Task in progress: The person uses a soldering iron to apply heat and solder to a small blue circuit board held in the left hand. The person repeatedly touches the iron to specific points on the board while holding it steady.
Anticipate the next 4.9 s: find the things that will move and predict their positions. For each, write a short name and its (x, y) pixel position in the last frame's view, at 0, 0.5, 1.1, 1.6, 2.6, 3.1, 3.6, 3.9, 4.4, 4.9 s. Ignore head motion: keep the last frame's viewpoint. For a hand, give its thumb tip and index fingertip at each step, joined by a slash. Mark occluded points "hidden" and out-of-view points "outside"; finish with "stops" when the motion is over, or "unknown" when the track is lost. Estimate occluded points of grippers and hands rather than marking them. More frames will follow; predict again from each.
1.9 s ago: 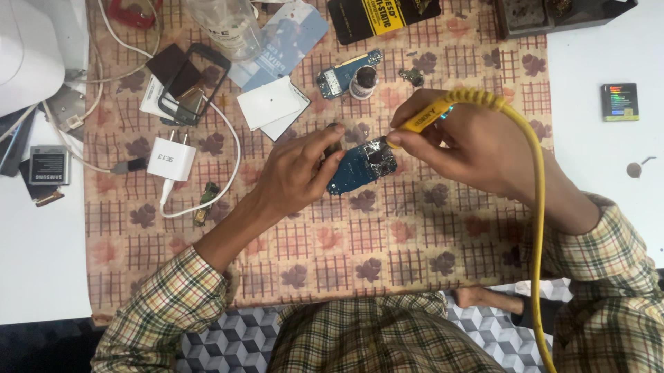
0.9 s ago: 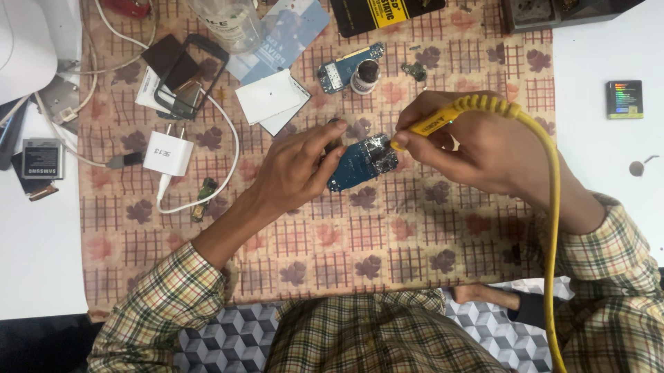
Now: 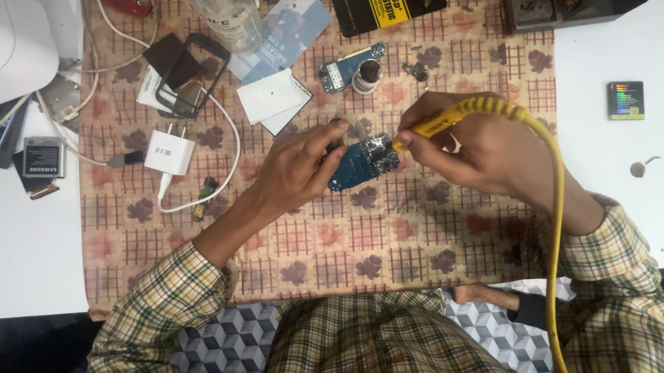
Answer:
right hand: (414, 144)/(432, 153) (412, 142)/(436, 153) (412, 146)/(429, 155) (412, 139)/(416, 142) (412, 136)/(414, 136) (413, 130)/(418, 133) (409, 134)/(419, 139) (411, 135)/(415, 135) (410, 139)/(419, 143) (405, 145)/(414, 144)

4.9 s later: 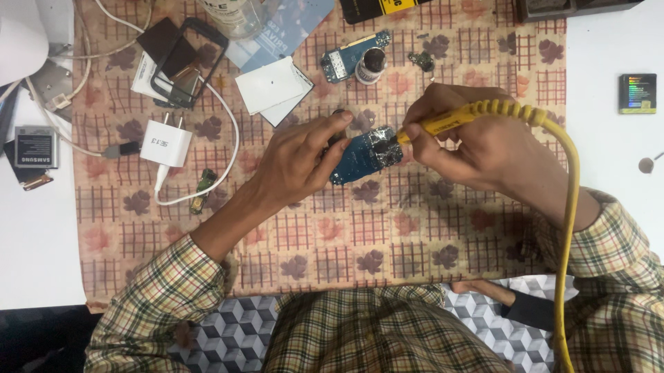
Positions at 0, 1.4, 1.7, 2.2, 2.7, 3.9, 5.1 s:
yellow soldering iron: (446, 121) (449, 118) (450, 119) (445, 120) (438, 113) (455, 57) (453, 114)
right hand: (411, 135)/(420, 134) (419, 129)/(427, 128) (419, 126)/(425, 126) (414, 130)/(424, 127) (407, 129)/(416, 129) (434, 54)/(438, 54) (420, 112)/(426, 119)

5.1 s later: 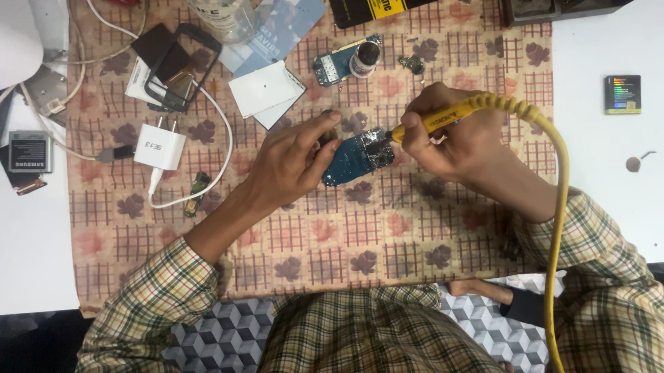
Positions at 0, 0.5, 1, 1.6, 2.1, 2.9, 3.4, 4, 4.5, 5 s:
yellow soldering iron: (443, 116) (429, 131) (416, 122) (424, 117) (423, 122) (426, 122) (425, 120) (433, 93) (427, 115) (431, 110)
black tweezers: (327, 137) (328, 135) (329, 135) (328, 136) (329, 136) (328, 136) (327, 137) (317, 127) stops
left hand: (339, 144)/(334, 113) (338, 143)/(336, 113) (339, 143)/(334, 113) (339, 144)/(335, 112) (338, 144)/(336, 112) (337, 144)/(333, 115) (337, 145)/(329, 121) (317, 131)/(308, 109) stops
right hand: (411, 114)/(418, 122) (396, 130)/(412, 130) (391, 129)/(405, 135) (393, 123)/(407, 126) (392, 127)/(407, 130) (395, 127)/(409, 125) (394, 123)/(408, 125) (402, 110)/(405, 111) (405, 150)/(423, 143) (399, 135)/(404, 125)

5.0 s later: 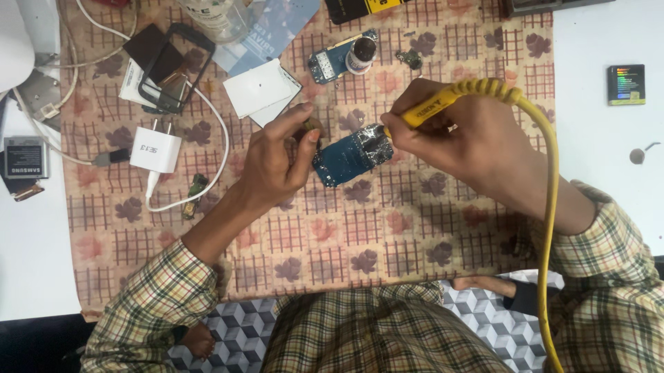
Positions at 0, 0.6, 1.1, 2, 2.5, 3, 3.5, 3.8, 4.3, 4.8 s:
yellow soldering iron: (427, 108) (475, 70) (487, 10) (456, 74) (450, 87) (481, 106) (482, 124) (489, 125) (493, 116) (490, 126)
left hand: (314, 131)/(304, 107) (322, 139)/(318, 115) (326, 143)/(322, 118) (328, 141)/(326, 117) (326, 142)/(324, 114) (324, 140)/(322, 112) (325, 138)/(321, 109) stops
right hand: (396, 134)/(401, 123) (419, 87)/(419, 79) (474, 23)/(462, 24) (433, 85)/(440, 84) (423, 97)/(433, 96) (455, 91)/(467, 98) (458, 108)/(473, 113) (461, 109)/(478, 108) (471, 102)/(477, 106) (464, 112)/(483, 114)

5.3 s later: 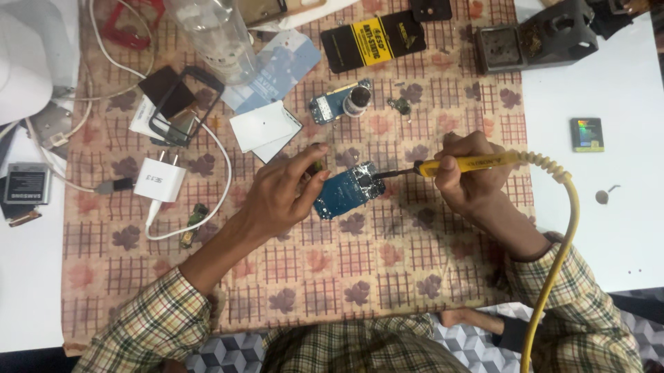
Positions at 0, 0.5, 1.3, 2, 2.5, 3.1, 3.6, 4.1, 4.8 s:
left hand: (325, 175)/(320, 148) (326, 175)/(321, 147) (328, 174)/(325, 145) (330, 179)/(327, 153) (330, 178)/(324, 148) (329, 176)/(324, 147) (328, 179)/(325, 152) (339, 263)/(351, 259) (344, 333)/(354, 331)
right hand: (444, 152)/(449, 155) (451, 150)/(453, 151) (447, 149)/(451, 152) (447, 150)/(452, 152) (446, 147)/(450, 151) (447, 148)/(454, 149) (446, 147)/(454, 151) (440, 151)/(447, 154) (429, 154)/(442, 154)

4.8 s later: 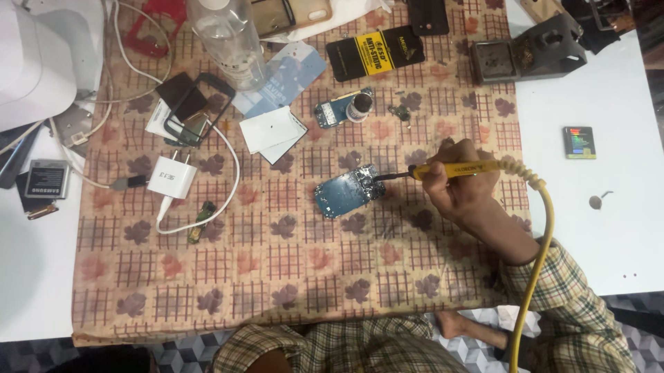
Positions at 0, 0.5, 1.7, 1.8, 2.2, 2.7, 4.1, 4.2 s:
left hand: (351, 321)/(360, 319) (344, 324)/(348, 324) (309, 167)/(300, 155) (311, 168)/(303, 157) (315, 171)/(308, 160) (315, 168)/(307, 153) (327, 183)/(318, 169) (327, 183)/(317, 168)

